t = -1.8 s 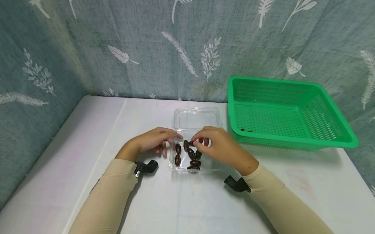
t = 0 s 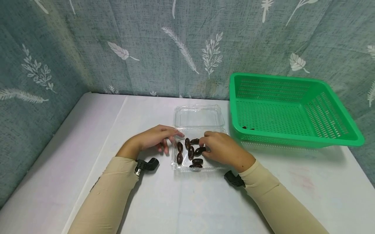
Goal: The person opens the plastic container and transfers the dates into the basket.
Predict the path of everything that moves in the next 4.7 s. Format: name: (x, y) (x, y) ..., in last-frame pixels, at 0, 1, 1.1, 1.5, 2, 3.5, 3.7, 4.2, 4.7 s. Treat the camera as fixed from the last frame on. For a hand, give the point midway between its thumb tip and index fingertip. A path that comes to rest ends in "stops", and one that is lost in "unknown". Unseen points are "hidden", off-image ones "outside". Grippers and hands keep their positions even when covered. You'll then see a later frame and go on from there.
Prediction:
dark brown date: (199, 151) (210, 132) (213, 127) (238, 107) (253, 104) (251, 124) stops
right hand: (198, 151) (206, 134) (209, 130) (231, 111) (245, 108) (241, 117) (241, 104) (214, 124) (193, 138)

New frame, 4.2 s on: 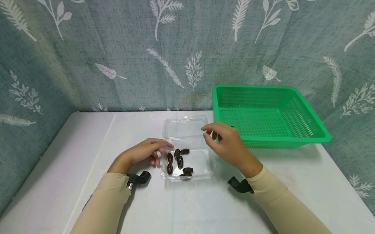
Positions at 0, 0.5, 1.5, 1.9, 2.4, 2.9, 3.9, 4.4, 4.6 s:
dark brown date: (188, 170) (188, 170) (187, 170) (187, 166) (189, 154) (210, 126) (227, 128) (227, 132) (226, 133)
right hand: (198, 133) (180, 146) (184, 170) (184, 167) (186, 155) (206, 129) (223, 129) (222, 128) (221, 125)

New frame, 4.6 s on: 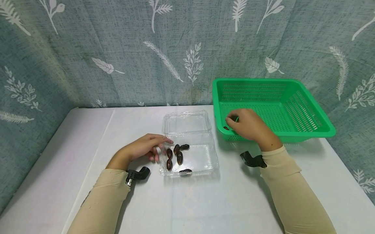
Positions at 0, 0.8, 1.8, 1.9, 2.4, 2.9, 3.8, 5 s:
dark brown date: (180, 158) (180, 158) (180, 158) (180, 158) (180, 158) (179, 160) (182, 158) (193, 135)
right hand: (221, 121) (205, 119) (178, 149) (177, 151) (171, 158) (172, 157) (178, 158) (188, 137)

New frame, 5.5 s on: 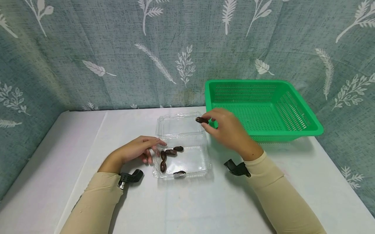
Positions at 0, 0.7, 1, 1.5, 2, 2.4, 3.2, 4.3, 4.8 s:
dark brown date: (202, 120) (218, 115) (217, 122) (218, 127) (220, 128) hidden hidden hidden hidden
right hand: (197, 123) (213, 119) (214, 125) (217, 130) (216, 129) (214, 123) (186, 133) (174, 150) (175, 151)

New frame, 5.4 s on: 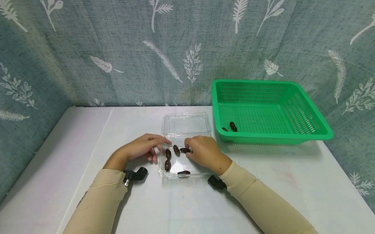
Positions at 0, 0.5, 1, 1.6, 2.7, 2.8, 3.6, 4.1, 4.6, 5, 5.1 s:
dark brown date: (185, 150) (186, 142) (200, 122) (234, 108) (232, 125) (232, 125) (231, 128) stops
right hand: (183, 152) (183, 143) (197, 126) (229, 112) (228, 126) (228, 126) (209, 115) (187, 136) (180, 166) (181, 173) (181, 173)

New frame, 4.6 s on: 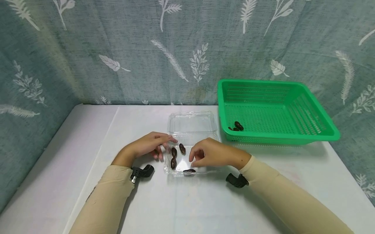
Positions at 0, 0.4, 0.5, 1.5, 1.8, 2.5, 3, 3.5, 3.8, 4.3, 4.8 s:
dark brown date: (189, 172) (188, 172) (189, 171) (189, 170) (187, 167) (197, 137) (227, 112) (236, 113) (237, 117) (236, 125) (231, 125)
right hand: (187, 164) (187, 171) (187, 171) (187, 170) (186, 166) (197, 138) (225, 113) (233, 114) (233, 118) (233, 123) (233, 112)

